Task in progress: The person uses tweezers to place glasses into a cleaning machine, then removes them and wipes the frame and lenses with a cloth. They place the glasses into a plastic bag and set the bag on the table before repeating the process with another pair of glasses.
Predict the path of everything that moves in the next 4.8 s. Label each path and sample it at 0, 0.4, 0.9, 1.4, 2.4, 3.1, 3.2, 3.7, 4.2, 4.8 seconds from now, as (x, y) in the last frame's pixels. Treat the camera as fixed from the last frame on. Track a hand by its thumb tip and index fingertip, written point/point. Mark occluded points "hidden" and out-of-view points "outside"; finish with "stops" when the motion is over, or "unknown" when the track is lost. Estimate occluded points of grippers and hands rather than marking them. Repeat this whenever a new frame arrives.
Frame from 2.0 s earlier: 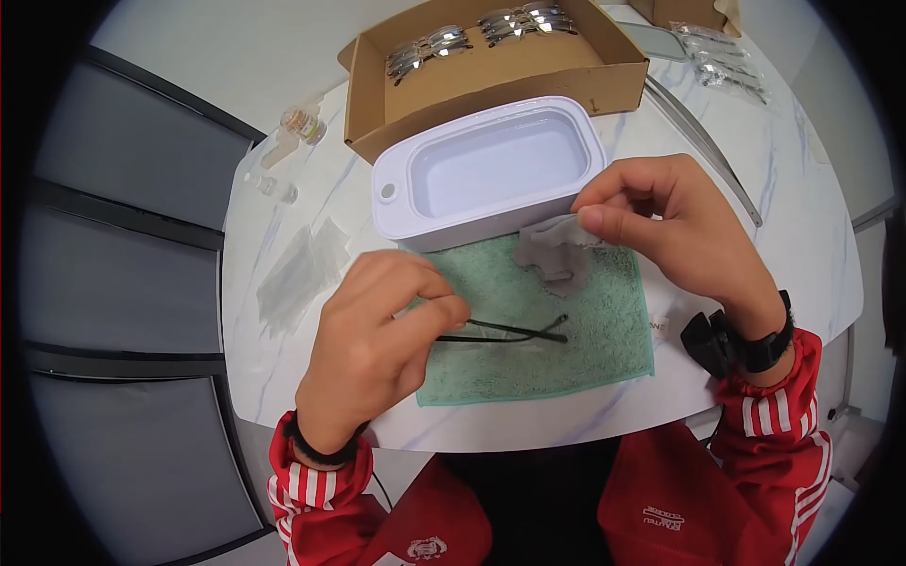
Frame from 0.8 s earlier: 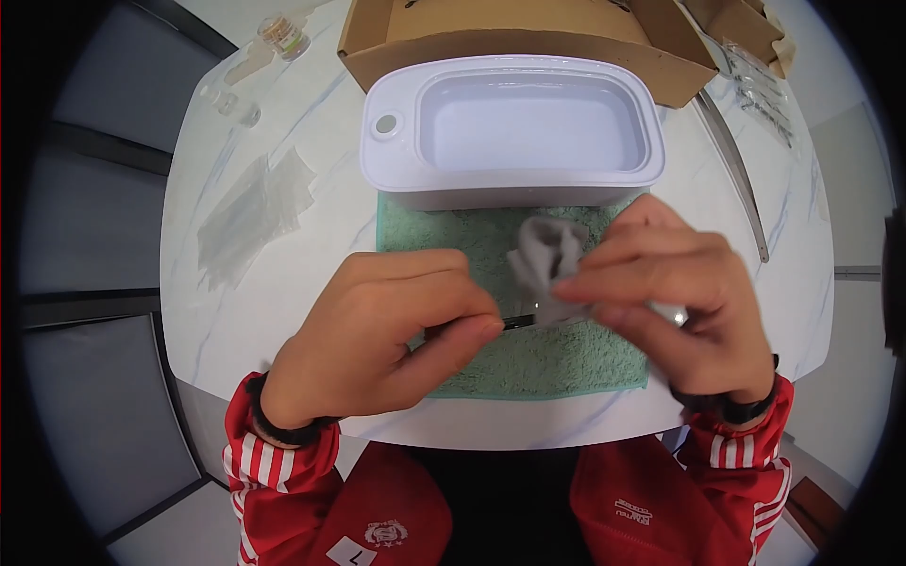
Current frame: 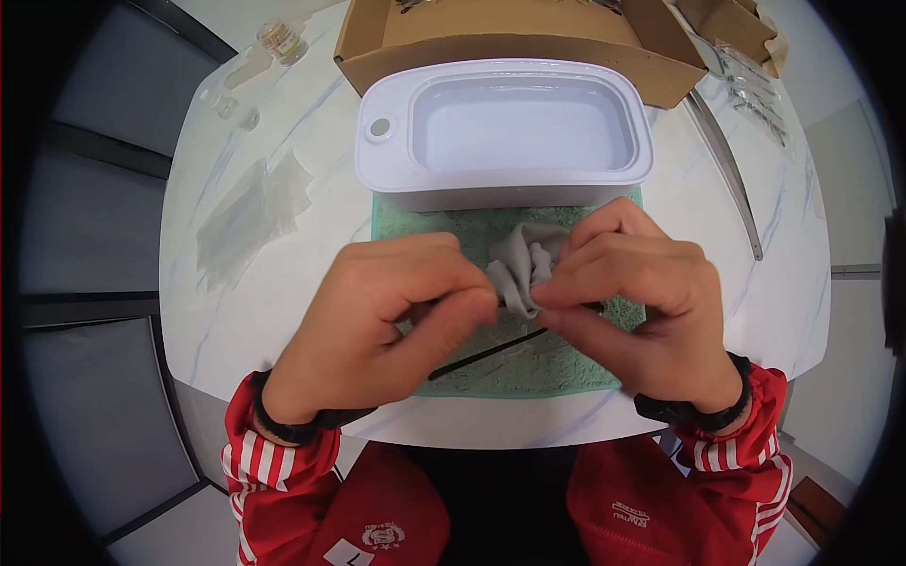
rimless glasses with black arms: (498, 342) (487, 330) (477, 339) (508, 329) (508, 372) (519, 398) (500, 403) (477, 383) (498, 378) (519, 365)
small grey cleaning cloth: (527, 263) (596, 210) (542, 260) (532, 269) (545, 244) (546, 275) stops
left hand: (473, 302)/(468, 314) (431, 300)/(438, 311) (443, 286)/(448, 302) (497, 307)/(493, 293) (422, 273)/(453, 314) (463, 302)/(470, 337) (449, 302)/(459, 325) (478, 333)/(465, 330) (492, 357)/(507, 290) (487, 367)/(520, 302)
right hand: (565, 311)/(560, 294) (656, 225)/(646, 193) (583, 311)/(578, 297) (569, 311)/(569, 291) (602, 293)/(610, 246) (585, 320)/(592, 302) (602, 315)/(602, 291) (569, 361)/(565, 327) (552, 325)/(562, 331) (554, 329)/(574, 338)

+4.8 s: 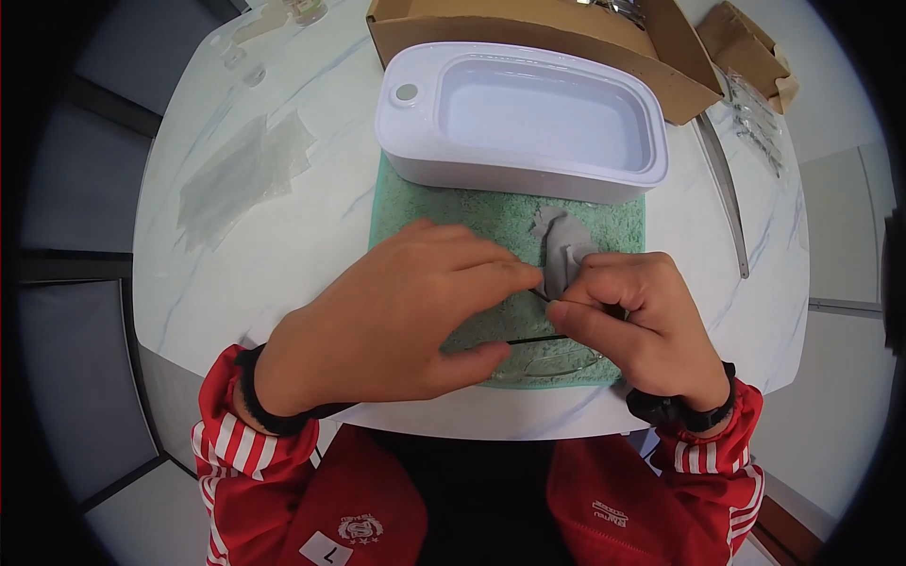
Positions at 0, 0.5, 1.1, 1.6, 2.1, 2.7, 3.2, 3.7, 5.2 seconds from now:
rimless glasses with black arms: (527, 351) (516, 309) (480, 234) (497, 255) (496, 254) (499, 283) (500, 280) (501, 281) (457, 200)
small grey cleaning cloth: (565, 249) (565, 249) (565, 249) (561, 264) (540, 242) (537, 255) (537, 257) (526, 251) (552, 256)
left hand: (492, 351)/(535, 286) (485, 330)/(502, 321) (463, 232)/(485, 232) (476, 258)/(493, 252) (470, 264)/(490, 247) (479, 285)/(498, 275) (474, 280)/(494, 273) (481, 277)/(504, 262) (452, 208)/(469, 197)
right hand: (564, 316)/(582, 327) (607, 251)/(588, 302) (594, 251)/(593, 263) (598, 270)/(603, 252) (577, 268)/(586, 265) (604, 276)/(612, 262) (601, 275)/(634, 270) (613, 312)/(644, 271) (610, 259)/(619, 245)

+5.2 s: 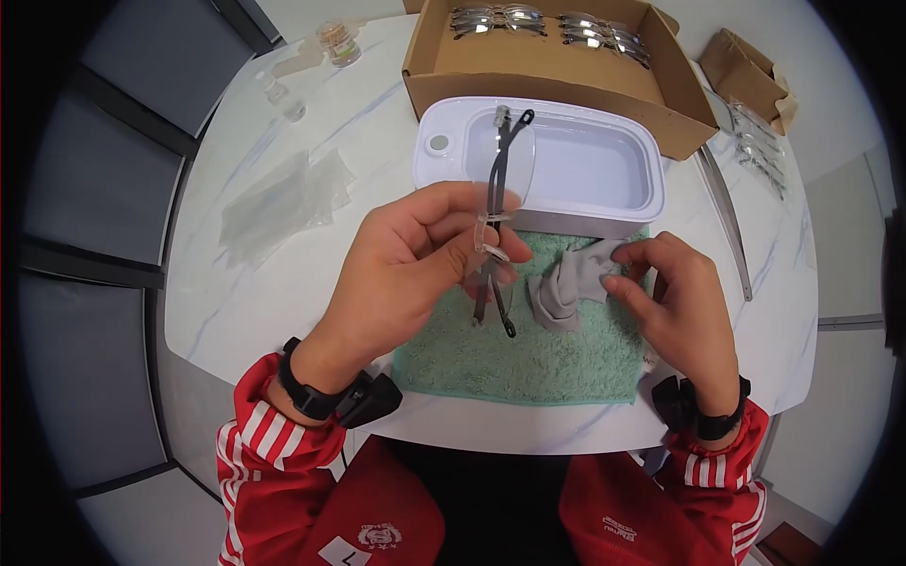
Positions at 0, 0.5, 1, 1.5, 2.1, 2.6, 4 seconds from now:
rimless glasses with black arms: (494, 226) (484, 228) (522, 249) (516, 244) (548, 280) (543, 283) (477, 247)
small grey cleaning cloth: (572, 282) (565, 284) (552, 296) (565, 288) (574, 291) (569, 301) (572, 305)
left hand: (491, 232)/(504, 224) (487, 230)/(494, 226) (518, 252)/(521, 241) (517, 276)/(509, 254) (545, 301)/(535, 279) (547, 313)/(539, 289) (481, 239)/(474, 218)
right hand: (623, 281)/(630, 268) (617, 284)/(627, 287) (592, 305)/(592, 298) (605, 288)/(612, 273) (578, 326)/(601, 307) (565, 352)/(608, 308) (622, 330)/(642, 328)

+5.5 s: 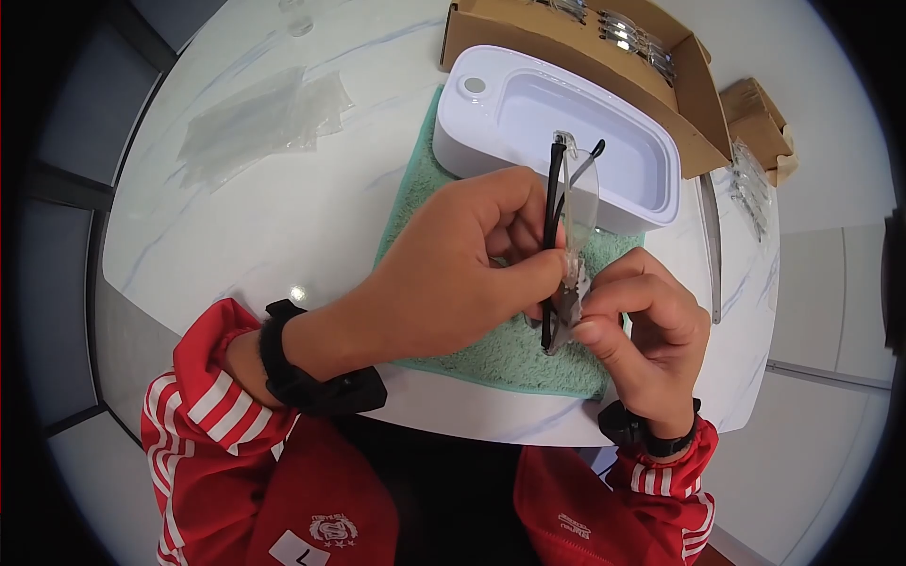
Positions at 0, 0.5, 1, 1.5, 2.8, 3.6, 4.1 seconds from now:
rimless glasses with black arms: (566, 248) (548, 215) (546, 207) (532, 187) (539, 263) stops
small grey cleaning cloth: (573, 294) (566, 269) (573, 264) (578, 273) (561, 312) (574, 303) (560, 314)
left hand: (566, 264)/(557, 250) (554, 220)/(552, 200) (558, 211)/(549, 189) (546, 192)/(543, 175) (554, 277)/(551, 244) (558, 260)/(543, 232) (554, 278)/(548, 248)
right hand: (573, 328)/(583, 311) (554, 369)/(566, 279) (566, 352)/(584, 262) (574, 338)/(589, 277) (592, 320)/(612, 297) (600, 308)/(623, 284) (608, 328)/(620, 301)

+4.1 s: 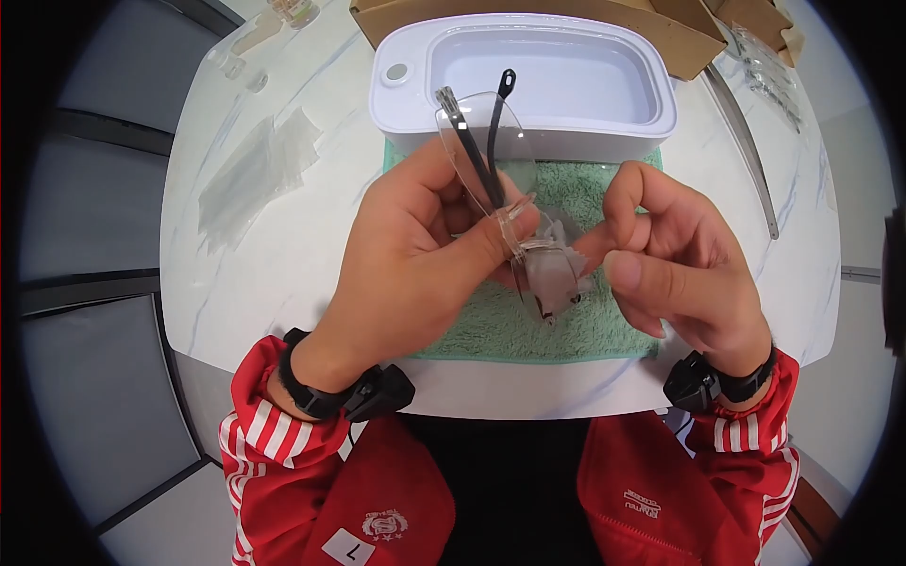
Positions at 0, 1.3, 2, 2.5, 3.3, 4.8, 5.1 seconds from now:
rimless glasses with black arms: (505, 215) (522, 228) (539, 272) (549, 272) (539, 271) (534, 254) (482, 240)
small grey cleaning cloth: (553, 266) (580, 236) (563, 229) (559, 248) (545, 236) (568, 231) (547, 232)
left hand: (533, 227)/(519, 196) (535, 224)/(514, 207) (537, 283)/(545, 243) (525, 274)/(522, 260) (537, 277)/(546, 240) (531, 258)/(510, 257) (500, 238)/(471, 241)
right hand: (614, 270)/(627, 233) (615, 228)/(657, 203) (632, 248)/(668, 211) (628, 266)/(663, 229) (614, 257)/(659, 226) (599, 262)/(629, 230) (637, 263)/(648, 217)

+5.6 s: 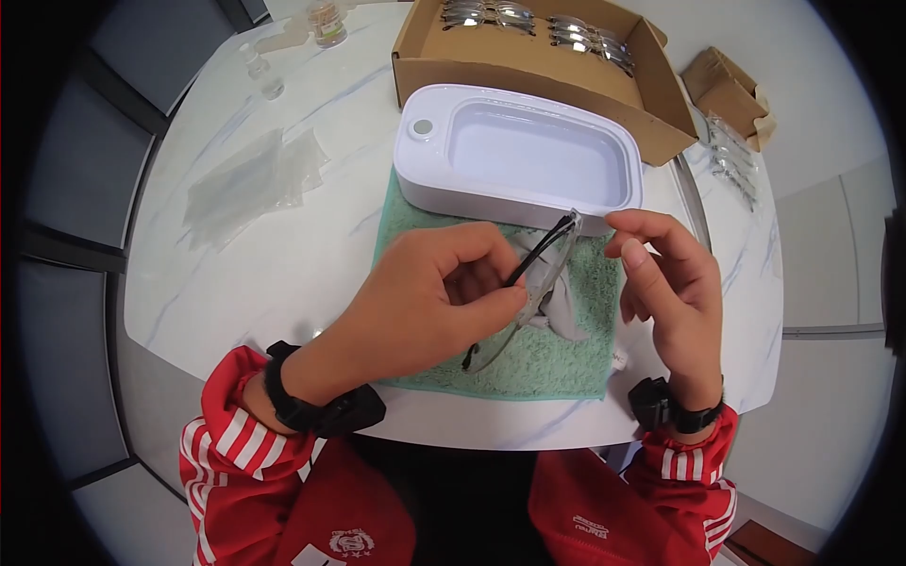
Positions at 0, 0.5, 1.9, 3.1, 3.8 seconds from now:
rimless glasses with black arms: (528, 290) (521, 355) (657, 246) (634, 263) (560, 320)
left hand: (513, 300)/(508, 292) (511, 369)/(507, 349) (500, 243)/(501, 240) (498, 262)/(503, 253) (526, 304)/(538, 284)
right hand: (626, 251)/(614, 224) (551, 347)/(551, 326) (645, 258)/(615, 240) (627, 268)/(620, 234) (576, 322)/(556, 317)

